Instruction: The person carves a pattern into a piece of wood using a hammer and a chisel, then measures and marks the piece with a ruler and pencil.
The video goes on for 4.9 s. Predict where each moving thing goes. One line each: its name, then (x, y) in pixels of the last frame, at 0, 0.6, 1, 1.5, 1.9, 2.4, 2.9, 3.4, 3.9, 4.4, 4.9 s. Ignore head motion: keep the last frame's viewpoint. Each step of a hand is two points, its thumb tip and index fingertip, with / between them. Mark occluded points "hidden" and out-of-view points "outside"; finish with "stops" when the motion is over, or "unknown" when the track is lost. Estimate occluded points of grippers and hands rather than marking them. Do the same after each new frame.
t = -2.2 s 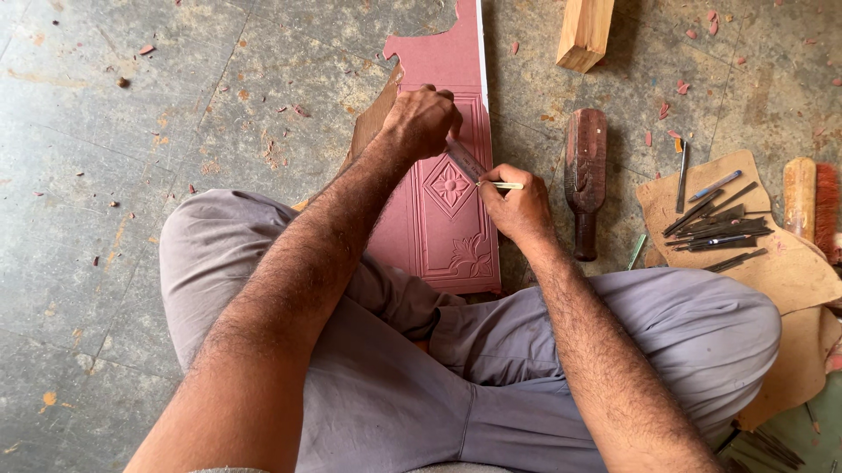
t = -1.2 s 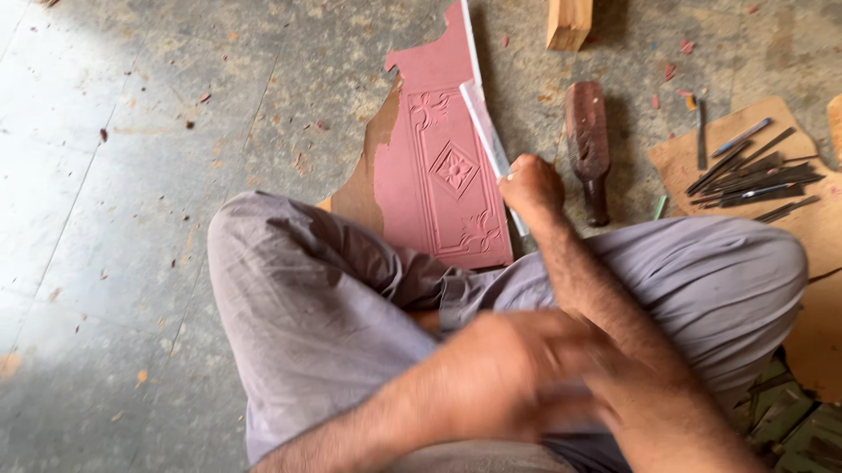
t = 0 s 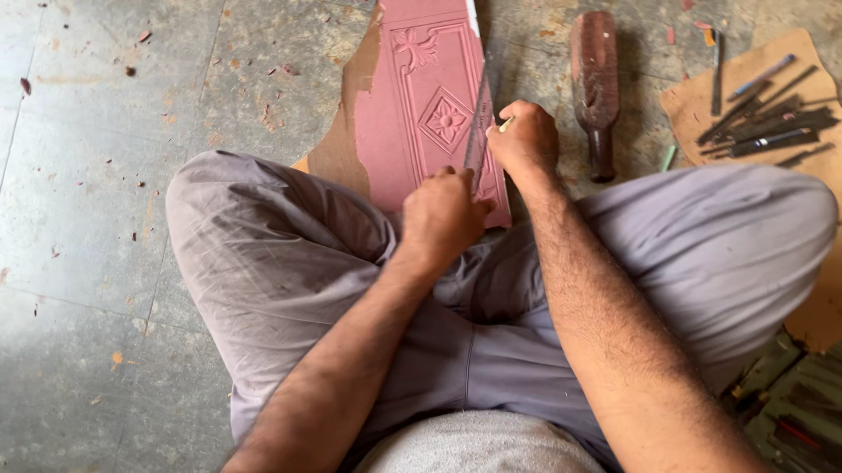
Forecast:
left hand: (490, 204)/(469, 180) (439, 193)/(444, 165) (444, 202)/(441, 174) (445, 199)/(444, 174) stops
right hand: (493, 128)/(504, 118) (486, 126)/(512, 112) (487, 129)/(518, 105) (486, 129)/(516, 105) (488, 129)/(516, 106) (490, 129)/(514, 111) (503, 104)/(514, 114) (484, 123)/(501, 110) stops

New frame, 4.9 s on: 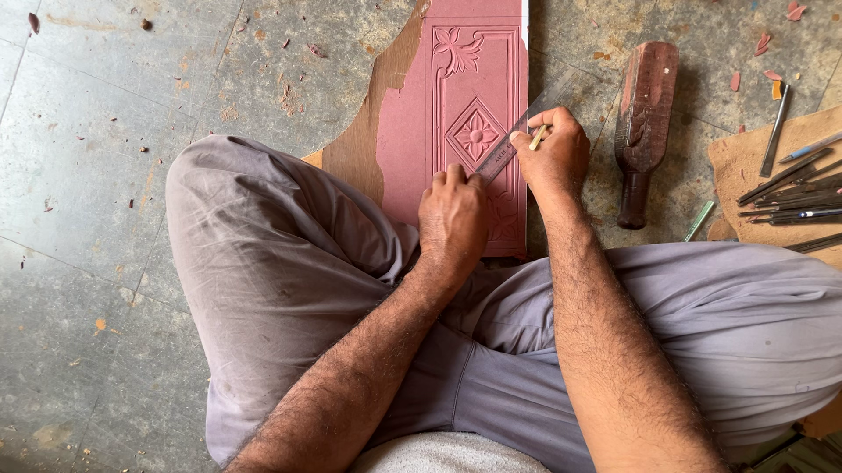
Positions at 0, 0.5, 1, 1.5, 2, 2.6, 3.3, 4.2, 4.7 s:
pale yellow pencil: (538, 137) (538, 135) (545, 97) (564, 116) (567, 115) (580, 90) (535, 101) (518, 136) (521, 137)
left hand: (461, 207)/(468, 180) (504, 213)/(505, 175) (509, 211)/(504, 169) (510, 211)/(505, 166) (511, 212)/(505, 167) (514, 211)/(508, 166) (515, 213)/(509, 167) (517, 224)/(511, 176) (521, 223)/(515, 178)
right hand: (512, 136)/(533, 126) (514, 135)/(533, 126) (516, 88)/(512, 116) (529, 118)/(561, 99) (530, 117)/(561, 99) (563, 91)/(560, 88) (510, 105)/(516, 115) (493, 145)/(492, 148) (496, 145)/(494, 146)

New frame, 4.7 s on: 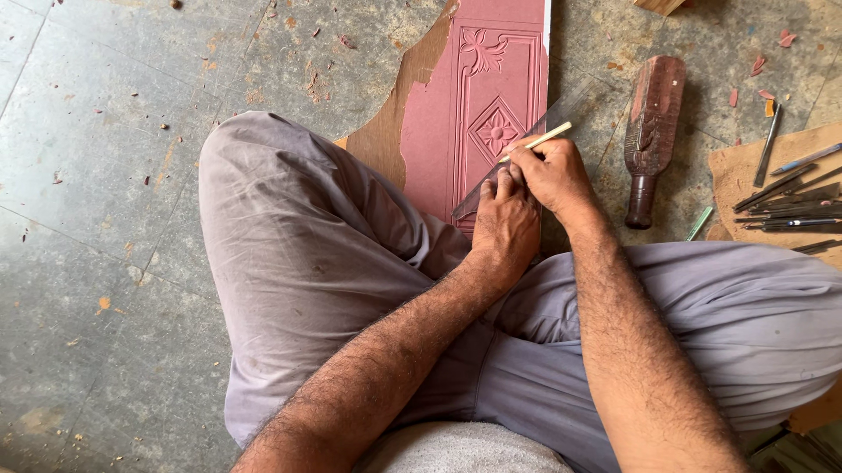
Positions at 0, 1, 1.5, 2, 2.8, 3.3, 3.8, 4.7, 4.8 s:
clear plastic ruler: (522, 146) (527, 146) (526, 151) (528, 149) (534, 149) (554, 157) (667, 108) (763, 160) (769, 163)
pale yellow pencil: (535, 142) (533, 142) (546, 133) (560, 123) (601, 124) (581, 138) (692, 107) (784, 115) (792, 116)
left hand: (529, 224)/(525, 181) (532, 228)/(529, 192) (531, 227)/(527, 177) (533, 224)/(528, 175) (530, 223)/(530, 171) (521, 233)/(534, 195) (567, 265)/(581, 245) (564, 260)/(571, 249) (564, 261)/(571, 251)
right hand: (512, 148)/(508, 150) (512, 152)/(513, 155) (530, 140)/(529, 144) (539, 125)/(539, 128) (586, 122)/(579, 116) (554, 137)/(582, 121) (670, 93)/(689, 78) (760, 129)/(775, 119) (765, 124)/(780, 115)

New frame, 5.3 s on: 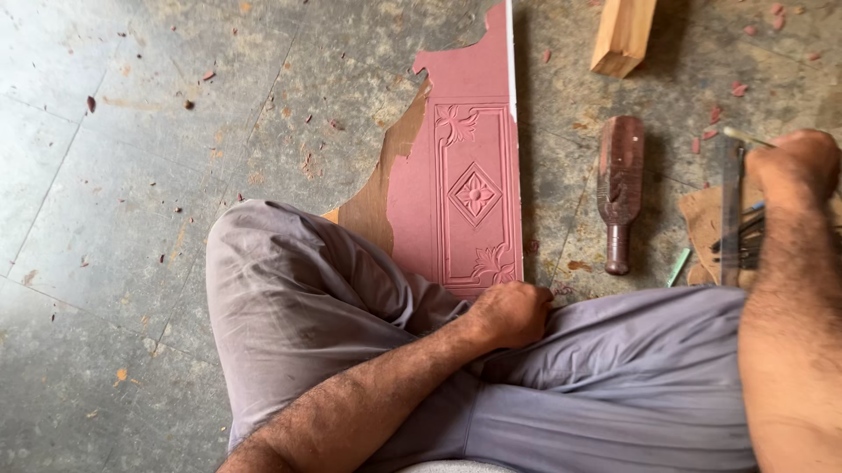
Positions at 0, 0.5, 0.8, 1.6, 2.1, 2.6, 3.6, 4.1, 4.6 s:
clear plastic ruler: (732, 210) (747, 236) stops
pale yellow pencil: (747, 138) (817, 200) (699, 230) (517, 315) (516, 314) (539, 272) (568, 249) (592, 220) (584, 222)
pink carved wooden panel: (459, 176) (459, 176) (468, 182) (467, 170) (468, 171) (461, 148) (481, 139) (488, 147) (478, 154)
left hand: (544, 309)/(545, 307) (478, 246)/(472, 221) (414, 231)/(379, 212) (409, 233)/(383, 205) (410, 215)/(378, 193) (419, 220)/(382, 184) (465, 226)/(446, 205) (466, 230)/(424, 199) (454, 234)/(434, 221)
right hand: (753, 153)/(771, 154) (779, 162)/(778, 187) (659, 198)/(656, 199) (531, 313)/(534, 289) (536, 304)/(533, 280) (555, 262)/(552, 248) (566, 246)/(581, 230) (581, 221)/(597, 216) (576, 224)/(584, 222)

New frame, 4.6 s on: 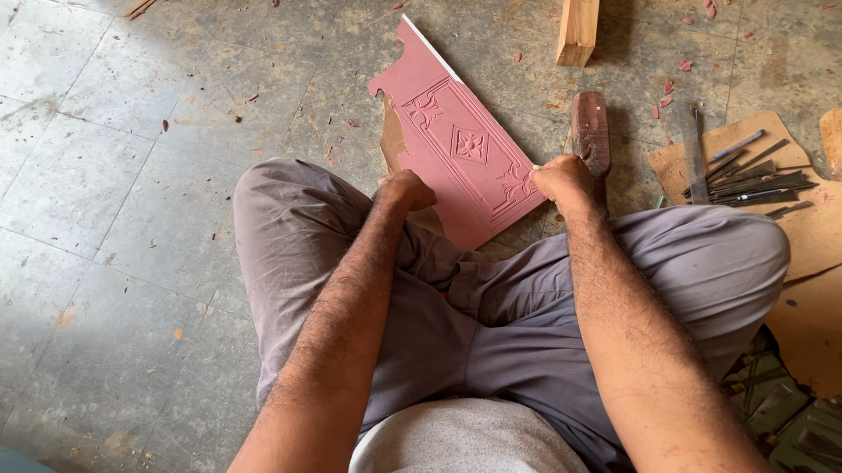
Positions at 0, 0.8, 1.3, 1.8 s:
pale yellow pencil: (537, 168) outside (722, 200) (722, 200)
pink carved wooden panel: (449, 141) (438, 161) stops
left hand: (433, 201)/(417, 196) (411, 191)/(395, 171) (448, 234)/(449, 218) (455, 242)/(458, 223)
right hand: (534, 175)/(543, 175) (814, 198)/(821, 225) (760, 235)/(773, 253) unknown

